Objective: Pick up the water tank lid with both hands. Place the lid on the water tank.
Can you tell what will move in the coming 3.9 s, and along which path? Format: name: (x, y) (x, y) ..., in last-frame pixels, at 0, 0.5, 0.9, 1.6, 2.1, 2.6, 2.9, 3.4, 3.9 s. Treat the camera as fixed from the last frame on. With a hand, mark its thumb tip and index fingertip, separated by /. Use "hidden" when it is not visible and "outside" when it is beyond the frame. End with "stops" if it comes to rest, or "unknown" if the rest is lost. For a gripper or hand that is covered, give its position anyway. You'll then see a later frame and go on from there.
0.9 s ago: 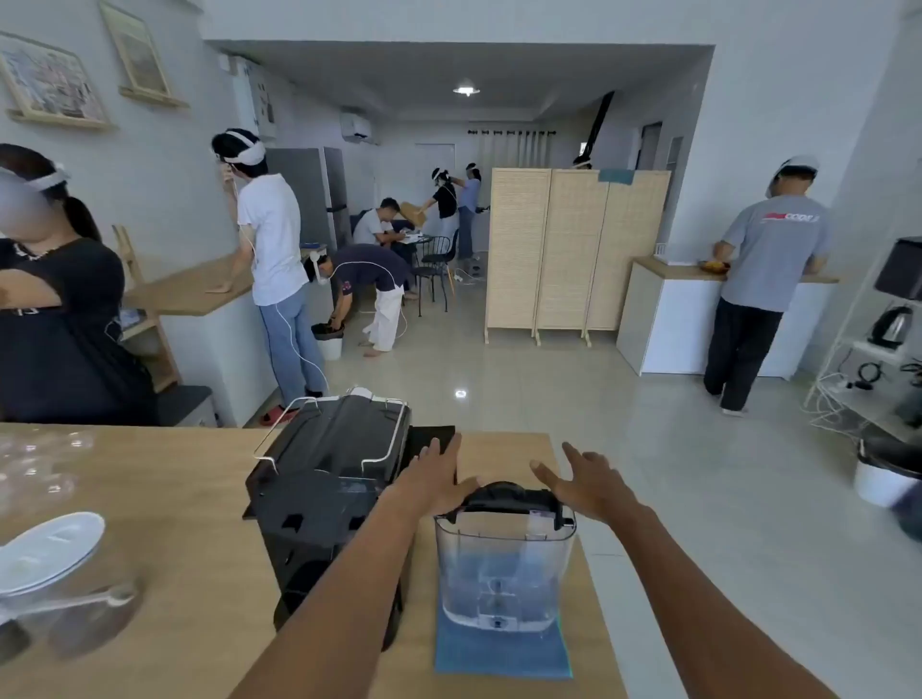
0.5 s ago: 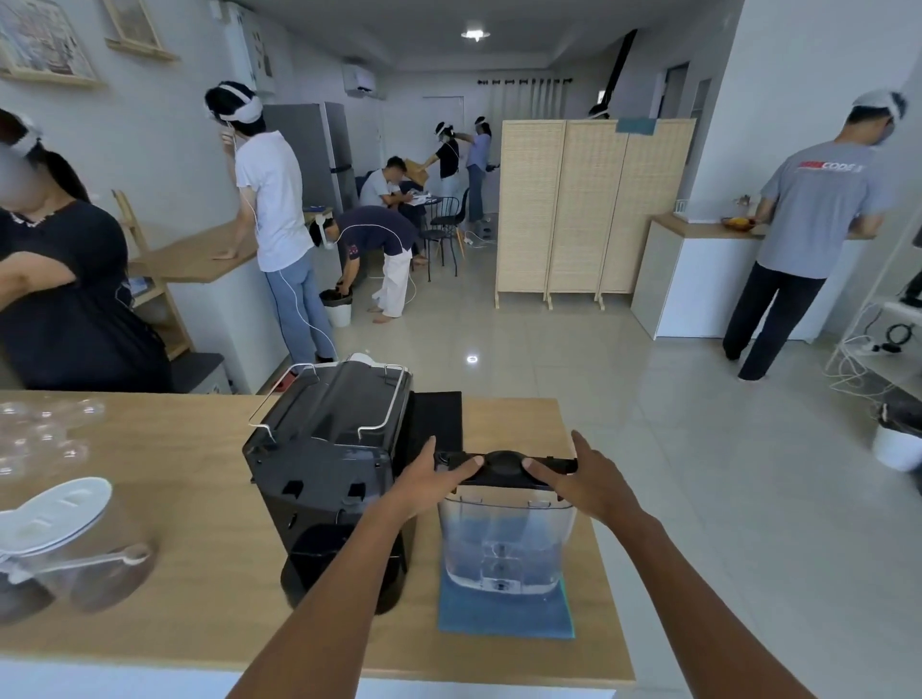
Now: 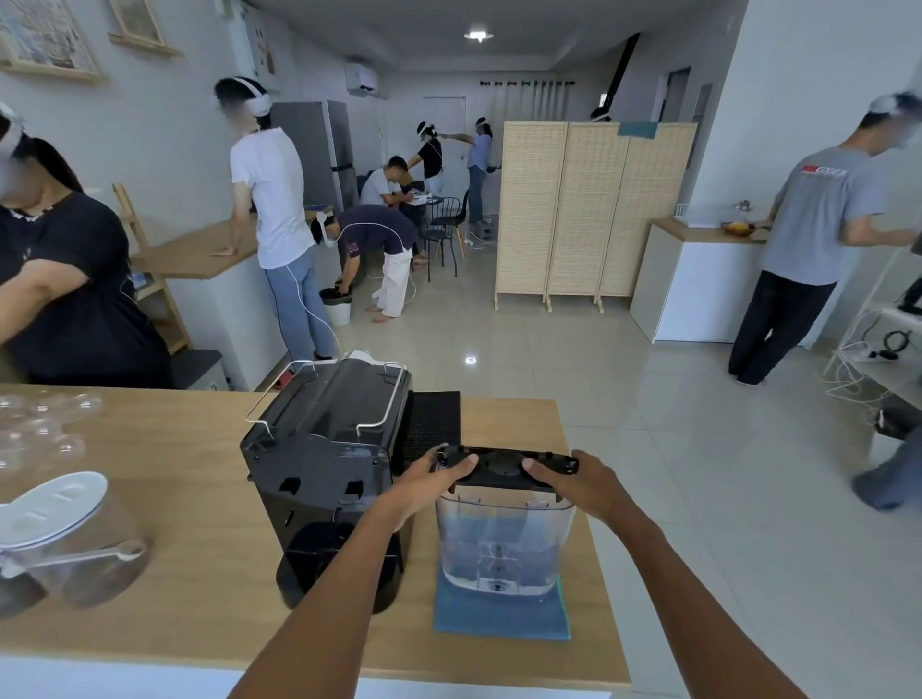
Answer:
clear plastic water tank: (501, 532) (501, 532) (501, 532) (501, 532) (501, 532) (503, 538) (503, 536) (495, 539) (421, 540)
black water tank lid: (504, 464) (504, 441) (506, 446) (508, 455) (510, 475) (507, 479) (507, 478) (498, 480) (425, 473)
left hand: (481, 453)/(461, 452) (479, 454)/(454, 411) (475, 418)/(460, 401) (476, 433)/(458, 405) (489, 486)/(466, 437) (490, 502)/(458, 444) (479, 534)/(460, 448) (460, 530)/(443, 446) (378, 527)/(348, 436)
right hand: (523, 459)/(546, 472) (530, 455)/(572, 412) (548, 438)/(569, 411) (554, 439)/(565, 415) (540, 491)/(565, 447) (539, 502)/(558, 453) (526, 534)/(557, 461) (521, 531)/(554, 459) (450, 530)/(490, 449)

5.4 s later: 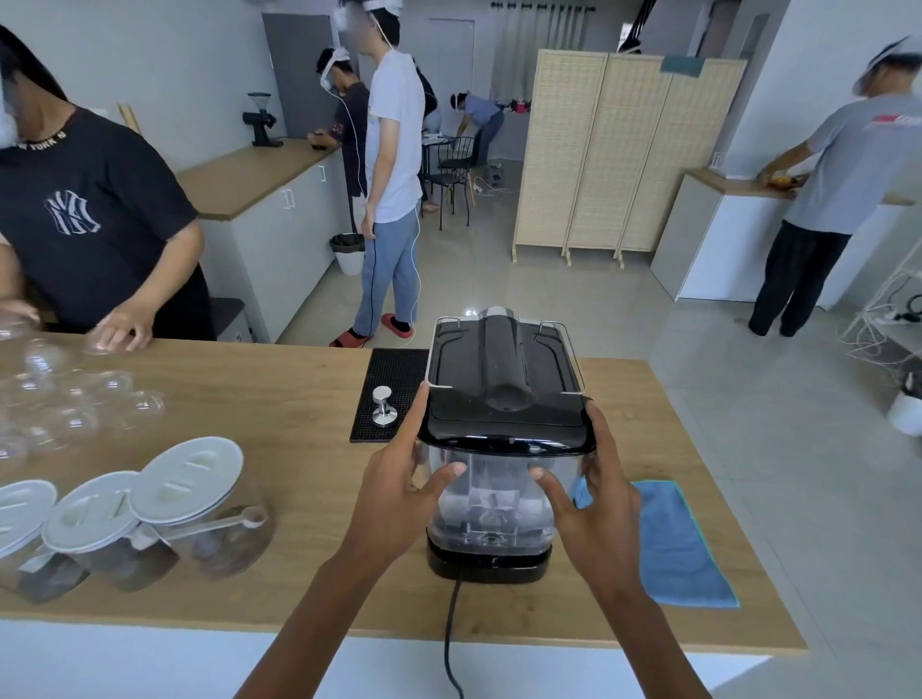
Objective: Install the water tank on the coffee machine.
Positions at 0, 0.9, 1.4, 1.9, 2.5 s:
clear plastic water tank: (497, 490) (497, 509) (497, 512) (496, 502) (496, 502)
black water tank lid: (506, 421) (508, 439) stops
left hand: (459, 461)/(417, 383) (458, 476)/(426, 408) (449, 487)/(415, 420) (420, 568)/(393, 505) (432, 612)/(403, 546)
right hand: (533, 470)/(590, 405) (534, 488)/(591, 428) (545, 494)/(603, 432) (552, 573)/(598, 518) (536, 598)/(565, 546)

